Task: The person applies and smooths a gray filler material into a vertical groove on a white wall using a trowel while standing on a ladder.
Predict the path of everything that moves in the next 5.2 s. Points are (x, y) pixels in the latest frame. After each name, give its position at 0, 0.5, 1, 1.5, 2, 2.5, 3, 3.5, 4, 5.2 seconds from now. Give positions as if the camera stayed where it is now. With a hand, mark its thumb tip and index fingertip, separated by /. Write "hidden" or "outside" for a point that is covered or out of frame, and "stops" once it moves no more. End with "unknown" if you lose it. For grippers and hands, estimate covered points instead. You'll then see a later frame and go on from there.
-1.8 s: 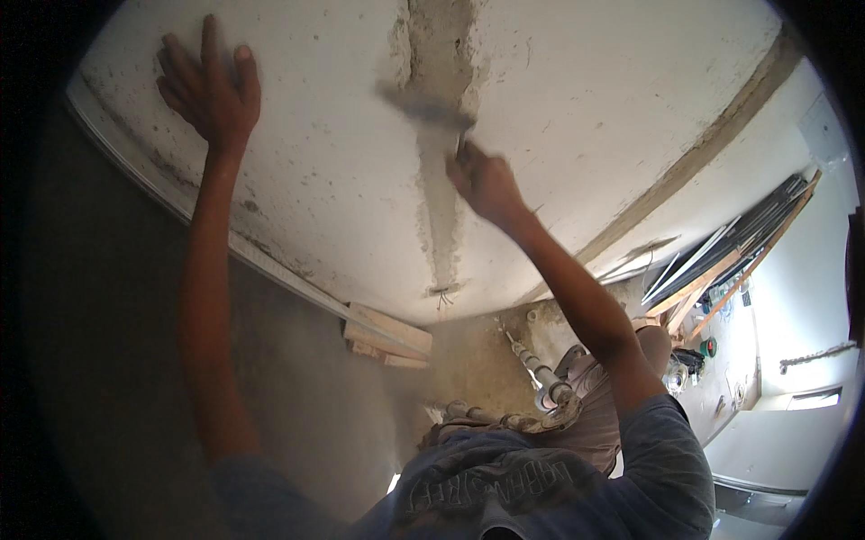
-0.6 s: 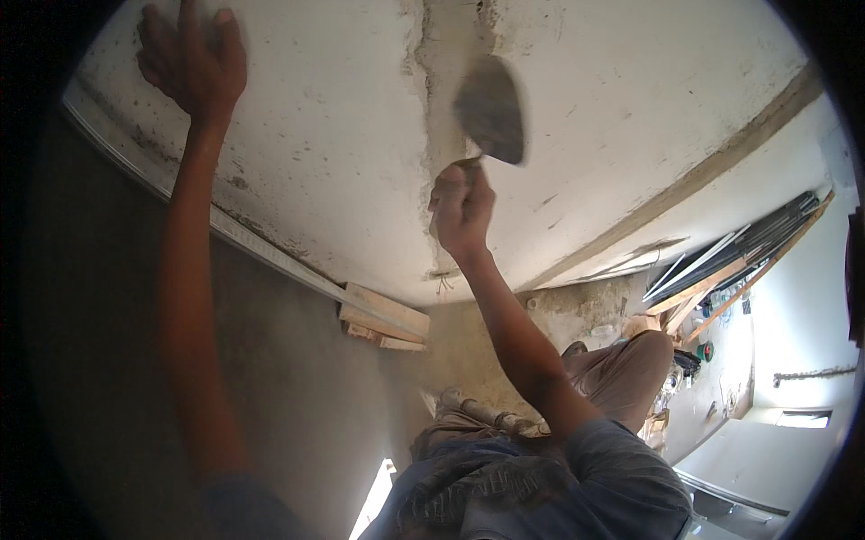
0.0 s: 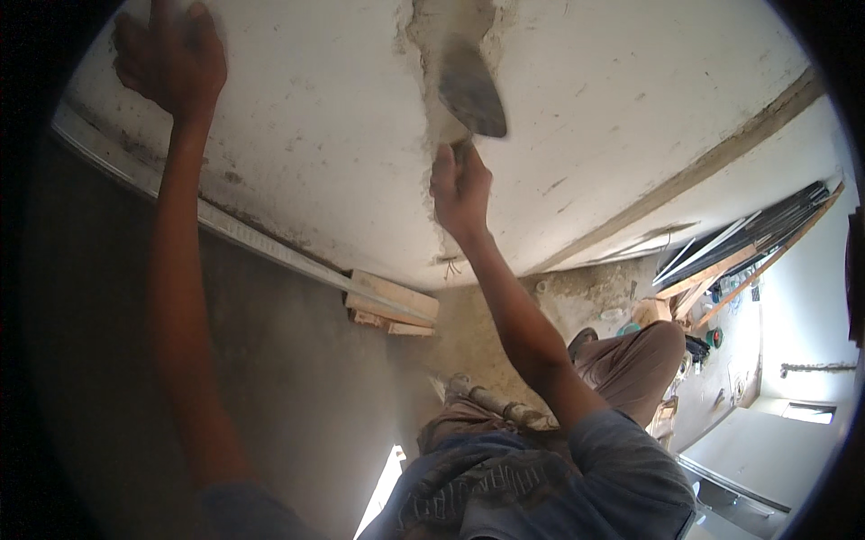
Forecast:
metal trowel with wooden handle: (474, 100) (494, 107) (517, 60) (501, 123) (508, 124) (500, 121) (496, 135) (500, 145) (507, 201) (477, 123)
right hand: (444, 150)/(443, 161) (449, 150)/(443, 161) (478, 131)/(488, 142) (497, 169)/(505, 181) (511, 192)/(518, 195) (502, 176)/(508, 184) (504, 186)/(511, 196) (502, 191)/(506, 205) (521, 256)/(517, 241) (446, 175)/(462, 177)

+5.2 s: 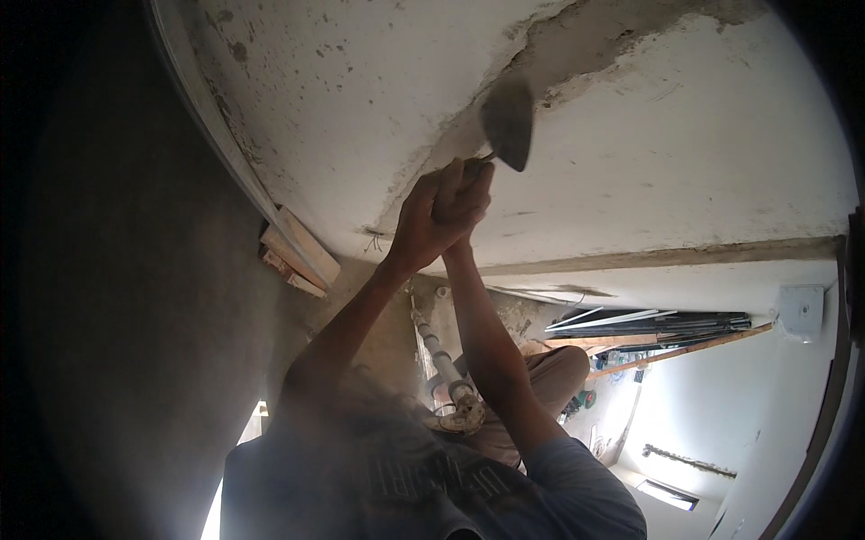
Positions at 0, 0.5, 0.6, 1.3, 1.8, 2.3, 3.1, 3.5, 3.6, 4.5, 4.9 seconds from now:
metal trowel with wooden handle: (507, 128) (479, 152) (477, 151) (472, 156) (474, 157) (457, 177) (460, 179) (455, 176) (452, 173) (454, 184) (425, 173)
left hand: (475, 216)/(448, 166) (466, 221)/(442, 173) (466, 224)/(443, 177) (468, 225)/(443, 182) (462, 213)/(442, 172) (448, 230)/(429, 197) (446, 220)/(426, 189) (443, 223)/(424, 185) (442, 218)/(425, 186) (360, 295)/(357, 281) (352, 290)/(354, 283)
right hand: (450, 158)/(461, 167) (438, 177)/(444, 185) (437, 180)/(442, 188) (440, 180)/(443, 189) (435, 178)/(436, 185) (423, 193)/(426, 202) (416, 192)/(422, 199) (423, 191)/(424, 204) (426, 194)/(428, 206) (436, 193)/(435, 204) (429, 199)/(427, 199)

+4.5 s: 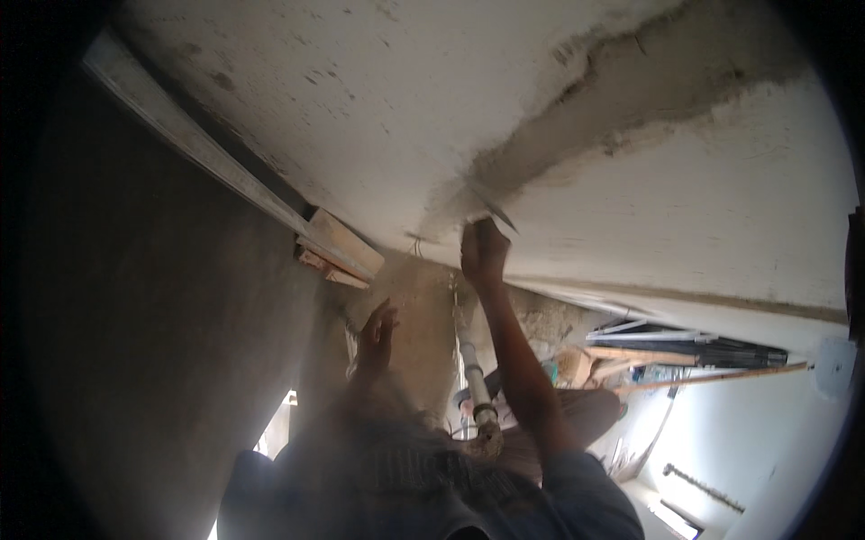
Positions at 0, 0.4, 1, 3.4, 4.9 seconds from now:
metal trowel with wooden handle: (493, 211) (462, 191) (511, 221) (505, 318) (500, 305)
left hand: (388, 319)/(387, 301) (379, 316)/(384, 303) (434, 266)/(435, 244) unknown
right hand: (471, 221)/(471, 231) (466, 221)/(464, 220) (494, 255)/(500, 264) (488, 350)/(499, 334) (493, 353)/(499, 346)

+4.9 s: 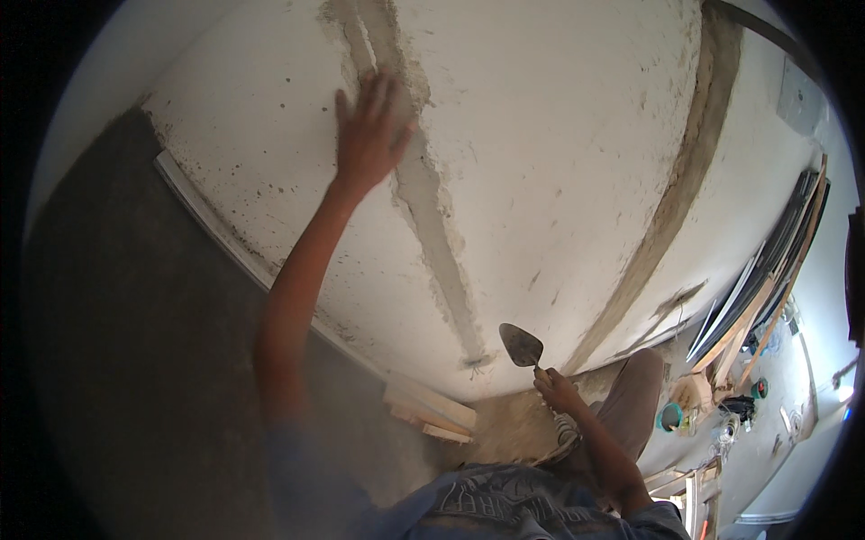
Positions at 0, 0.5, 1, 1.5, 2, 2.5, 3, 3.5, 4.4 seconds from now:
metal trowel with wooden handle: (523, 347) (546, 316) (523, 346) (527, 343) (520, 262) (308, 46) (299, 46) (298, 46) (399, 1)
left hand: (415, 125)/(402, 83) (349, 99)/(321, 62) (448, 25)/outside outside (294, 89)/(282, 59) (280, 123)/(271, 95) (278, 125)/(270, 98) (281, 125)/(272, 98) (341, 35)/(383, 46)
right hand: (538, 380)/(545, 378) (552, 360)/(553, 358) (537, 381)/(544, 379) (538, 384)/(548, 374) (565, 302)/(566, 294) (385, 13)/outside (373, 9)/outside (370, 6)/outside (372, 50)/(374, 53)

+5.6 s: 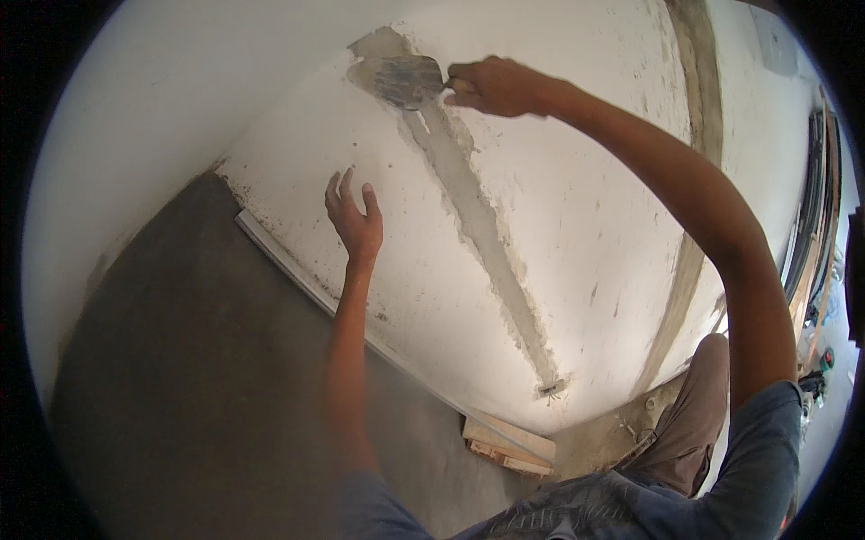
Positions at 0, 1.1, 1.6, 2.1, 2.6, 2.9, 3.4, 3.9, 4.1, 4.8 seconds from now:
metal trowel with wooden handle: (407, 81) (375, 63) (389, 53) (425, 43) (393, 72) (413, 57) (452, 33) (452, 34) (483, 25) (440, 53)
left hand: (370, 186)/(349, 171) (391, 186)/(361, 165) unknown
right hand: (448, 96)/(457, 86) (426, 45)/(436, 40) (444, 31)/(474, 29) (451, 45)/(472, 40) (443, 52)/(470, 49) (453, 52)/(481, 46) (493, 37)/(516, 33) (493, 31)/(509, 27) (535, 33)/(555, 31) (453, 83)/(470, 84)

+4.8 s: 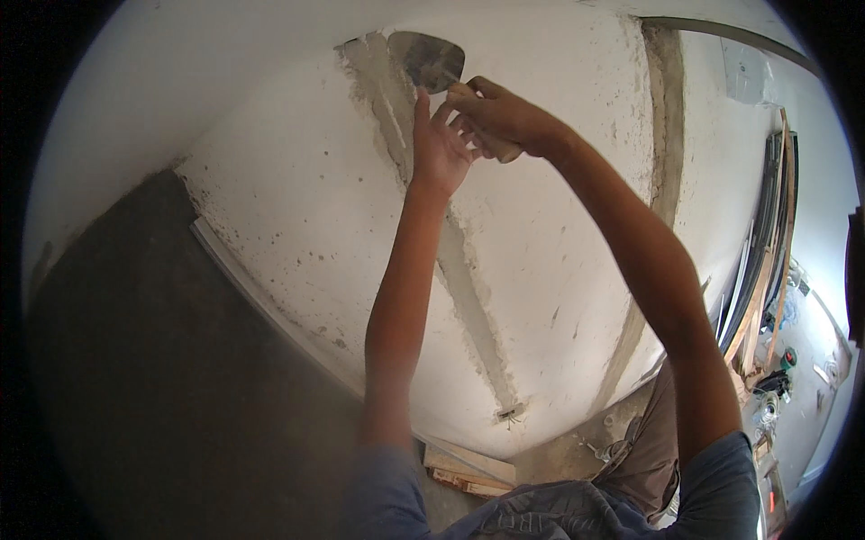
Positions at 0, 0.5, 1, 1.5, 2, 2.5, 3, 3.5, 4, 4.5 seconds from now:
metal trowel with wooden handle: (432, 65) (420, 56) (422, 57) (425, 59) (404, 81) (362, 97) (373, 93) (413, 36) (418, 45) (371, 77)
left hand: (422, 93)/(466, 95) (428, 76)/(457, 79) (429, 72)/(458, 71) (421, 77)/(460, 78) (401, 92)/(434, 99) (404, 99)/(417, 96) (416, 157)/(403, 129) (425, 168)/(404, 128) (417, 183)/(399, 144) (421, 193)/(404, 156)
right hand: (444, 96)/(454, 101) (440, 113)/(438, 95) (436, 91)/(452, 99) (425, 91)/(438, 115) (409, 97)/(425, 134) (417, 105)/(448, 92) (415, 73)/(446, 52) (459, 31)/(492, 37) (450, 45)/(484, 43) (434, 53)/(456, 53)

